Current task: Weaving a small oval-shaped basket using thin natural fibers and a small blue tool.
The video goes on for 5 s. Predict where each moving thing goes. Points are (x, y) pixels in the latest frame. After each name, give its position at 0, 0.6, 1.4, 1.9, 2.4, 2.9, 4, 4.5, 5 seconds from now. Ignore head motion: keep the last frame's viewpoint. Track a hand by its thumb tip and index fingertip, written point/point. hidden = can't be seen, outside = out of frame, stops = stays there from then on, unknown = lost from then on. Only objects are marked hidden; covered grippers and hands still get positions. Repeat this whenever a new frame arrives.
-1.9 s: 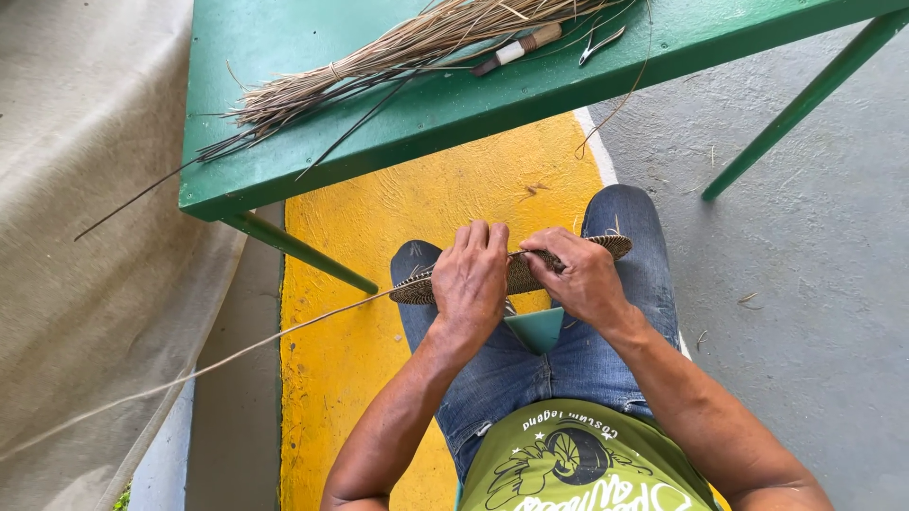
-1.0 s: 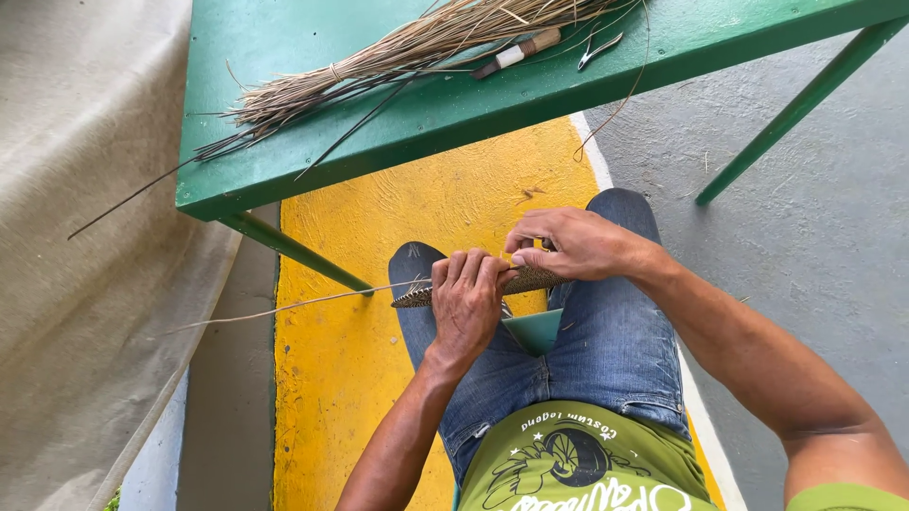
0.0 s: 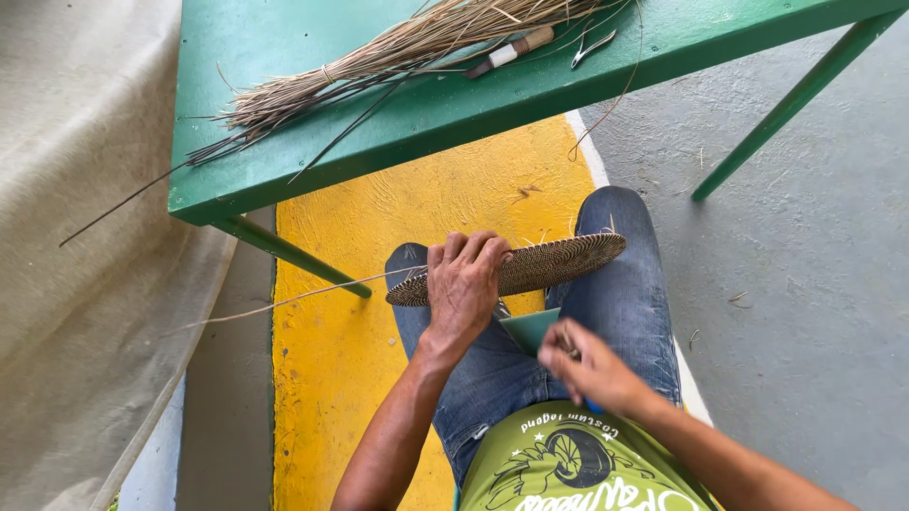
oval woven basket base: (508, 271) (504, 266) (506, 269) (510, 271) (507, 313) (511, 319) (499, 309) stops
blue-handled awl: (571, 366) (529, 310) (524, 310) (468, 233) stops
knife with taped wooden handle: (511, 51) (511, 51) (511, 51) (511, 51) (511, 51) (505, 65) (568, 142) (750, 102) (901, 185)
thin pale fiber strand: hidden hidden hidden hidden hidden hidden (514, 119) (659, 71) (824, 31)
left hand: (509, 258)/(506, 248) (507, 253)/(511, 235) (514, 269)/(515, 250) (485, 246)/(491, 240) (485, 242)/(489, 248) (484, 257)/(496, 253) (409, 116)/(399, 91) (386, 93)/(379, 62) (405, 83)/(379, 49)
right hand: (542, 355)/(546, 353) (518, 296)/(512, 293) (516, 293)/(512, 287) (562, 342)/(541, 329) (518, 94)/(509, 91) (518, 71)/(515, 55) (553, 151)/(557, 138) (728, 88)/(723, 100) (877, 164)/(865, 163)

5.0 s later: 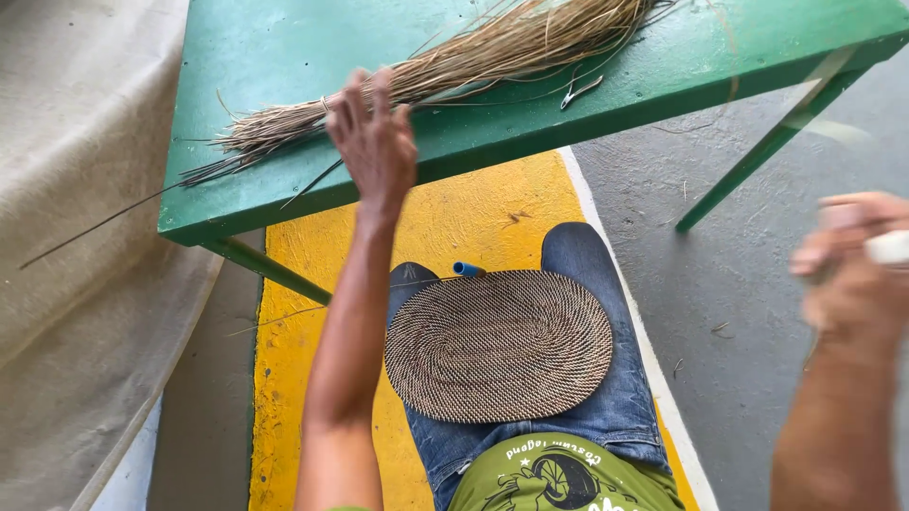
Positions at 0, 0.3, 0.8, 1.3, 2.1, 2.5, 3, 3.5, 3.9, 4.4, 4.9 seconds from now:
knife with taped wooden handle: (883, 248) (635, 282) (677, 399) (708, 464) (601, 305) (588, 315) (598, 316) (608, 303) (631, 293) (590, 305) (607, 298)
thin pale fiber strand: (810, 92) (586, 261) (578, 336) (514, 255) (549, 291) (567, 314) (572, 318) (575, 323) (559, 316) (566, 318) (568, 324)
left hand: (406, 108)/(383, 73) (584, 271)/(585, 255) (489, 213)/(500, 202) (489, 215)/(497, 204) (539, 301)/(551, 312) (551, 321)/(562, 336) (555, 326)/(565, 342) (558, 331)/(569, 345) (543, 325)/(552, 340) (551, 328)/(561, 342) (550, 337)/(560, 353)
right hand: (856, 220)/(845, 218) (592, 274)/(586, 271) (641, 401)/(635, 406) (680, 466)/(685, 475) (604, 299)/(589, 299) (588, 314)/(579, 296) (601, 314)/(590, 294) (604, 306)/(599, 291) (642, 294)/(619, 269) (587, 311)/(581, 293) (608, 300)/(607, 285)

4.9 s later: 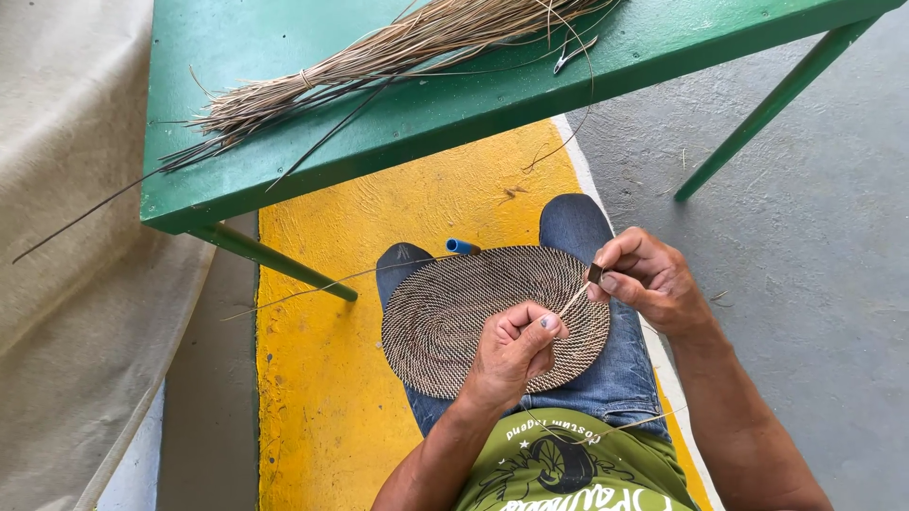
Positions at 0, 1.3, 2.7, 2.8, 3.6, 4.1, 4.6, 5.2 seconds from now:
oval woven basket base: (493, 321) (493, 321) (493, 321) (493, 321) (493, 321) (493, 321) (498, 320) (490, 277)
knife with taped wooden handle: (605, 277) (573, 287) (591, 274) (588, 228) (486, 56) (500, 41) stops
thin pale fiber strand: (568, 305) (557, 309) (536, 301) (521, 294) (523, 303) (511, 299) (584, 276) (695, 241)
left hand: (550, 320)/(560, 335) (549, 316)/(551, 321) (523, 319)/(533, 334) (510, 314)/(520, 328) (511, 319)/(520, 332) (503, 309)/(505, 326) (439, 236)/(443, 238) (461, 237)/(467, 238)
right hand: (609, 279)/(607, 264) (579, 290)/(574, 278) (600, 282)/(587, 269) (587, 230)/(576, 219) (477, 53)/(473, 51) (517, 288)/(501, 278) (691, 237)/(680, 243) (611, 276)/(601, 273)

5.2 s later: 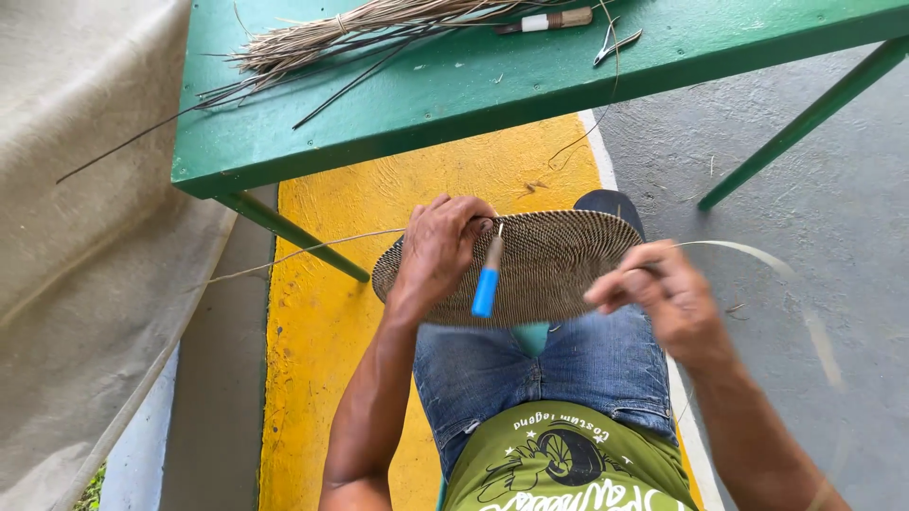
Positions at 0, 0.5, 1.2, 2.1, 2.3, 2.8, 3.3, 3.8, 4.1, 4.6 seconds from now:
oval woven basket base: (508, 268) (507, 278) (504, 273) (502, 279) (503, 285) (503, 296) (505, 294) (506, 283) (501, 264) (504, 269)
blue-handled awl: (489, 277) (516, 308) hidden hidden hidden (558, 264) (567, 263) hidden hidden hidden
thin pale fiber strand: (724, 244) (671, 306) (485, 112) (665, 296) (659, 322) (659, 328) (650, 332) (625, 316) (666, 259) (663, 188)
left hand: (483, 226)/(488, 228) (511, 257)/(511, 244) (508, 245)/(511, 237) (512, 257)/(511, 247) (513, 272)/(516, 259) (514, 290)/(521, 271) (515, 286)/(521, 268) (510, 262)/(517, 247) (503, 218)/(510, 215) (504, 227)/(502, 225)
right hand: (634, 275)/(624, 271) (535, 276)/(529, 277) (535, 60)/(521, 69) (551, 226)/(545, 219) (542, 241)/(537, 234) (544, 257)/(537, 257) (541, 259)/(539, 255) (542, 248)/(536, 222) (572, 242)/(575, 230) (527, 243)/(522, 240)

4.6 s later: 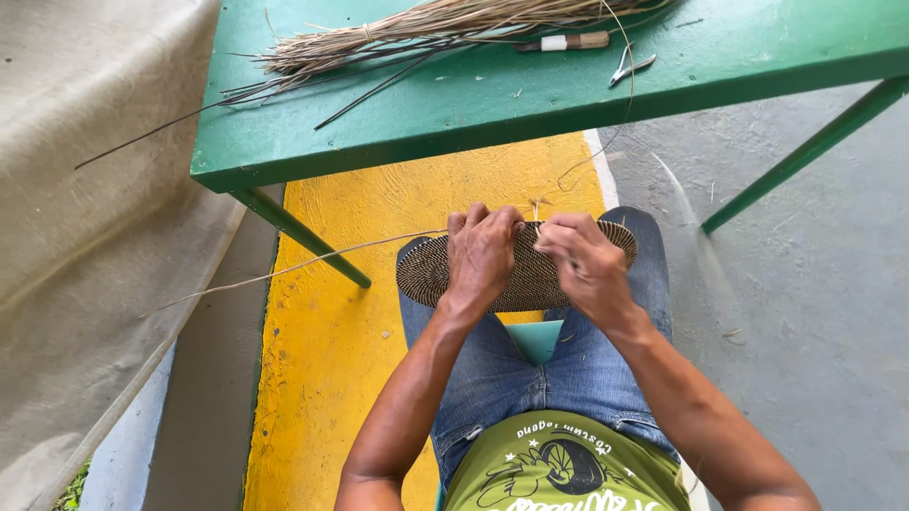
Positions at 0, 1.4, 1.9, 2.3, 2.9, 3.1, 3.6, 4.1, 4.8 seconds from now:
blue-handled awl: hidden (668, 278) (580, 222) (574, 226) (575, 225) (575, 225) (567, 232) (582, 292) (570, 274)
thin pale fiber strand: (679, 192) (668, 350) (668, 254) (645, 260) (656, 261) (655, 258) (618, 264) (541, 250) (553, 267)
left hand: (521, 225)/(519, 223) (515, 224)/(514, 225) (525, 247)/(523, 234) (524, 253)/(523, 240) (520, 259)/(526, 246) (520, 261)/(525, 247) (531, 249)/(526, 237) (533, 231)/(524, 229) (532, 233)/(523, 229)
right hand: (545, 239)/(540, 236) (681, 211)/(663, 207) (547, 222)/(546, 216) (542, 229)/(543, 226) (542, 231)/(542, 229) (542, 230)/(542, 228) (539, 234)/(539, 223) (552, 273)/(541, 267) (538, 256)/(535, 247)

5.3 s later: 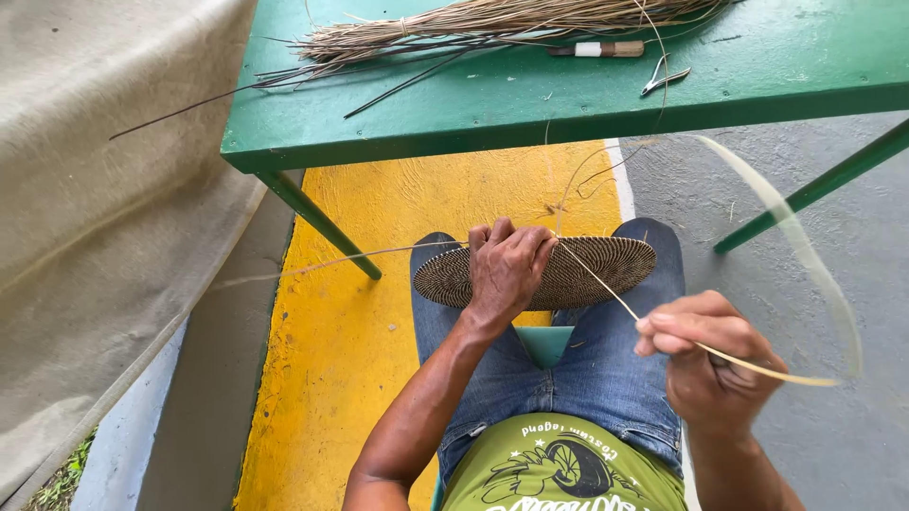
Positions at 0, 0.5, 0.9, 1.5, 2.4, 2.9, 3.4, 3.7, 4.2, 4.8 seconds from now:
blue-handled awl: (717, 362) (729, 362) (600, 271) (595, 220) (698, 363) (582, 216) (584, 220) (587, 221) (579, 229) (578, 289)
thin pale fiber strand: (739, 363) (760, 355) (560, 164) (549, 167) (583, 332) (560, 276) (648, 291) (650, 291) (630, 298) (558, 227)
left hand: (557, 244)/(547, 240) (553, 240)/(541, 240) (546, 241)/(552, 226) (536, 235)/(556, 219) (538, 241)/(555, 226) (531, 256)/(559, 230) (541, 250)/(533, 240) (542, 252)/(535, 244) (537, 249)/(540, 234) (546, 224)/(536, 224)
right hand: (662, 324)/(666, 319) (684, 331)/(681, 330) (565, 260)/(570, 235) (558, 212)/(561, 203) (691, 348)/(694, 347) (546, 211)/(544, 202) (553, 226)/(554, 223) (554, 226)/(556, 224) (551, 233)/(552, 226) (551, 271)/(542, 266)

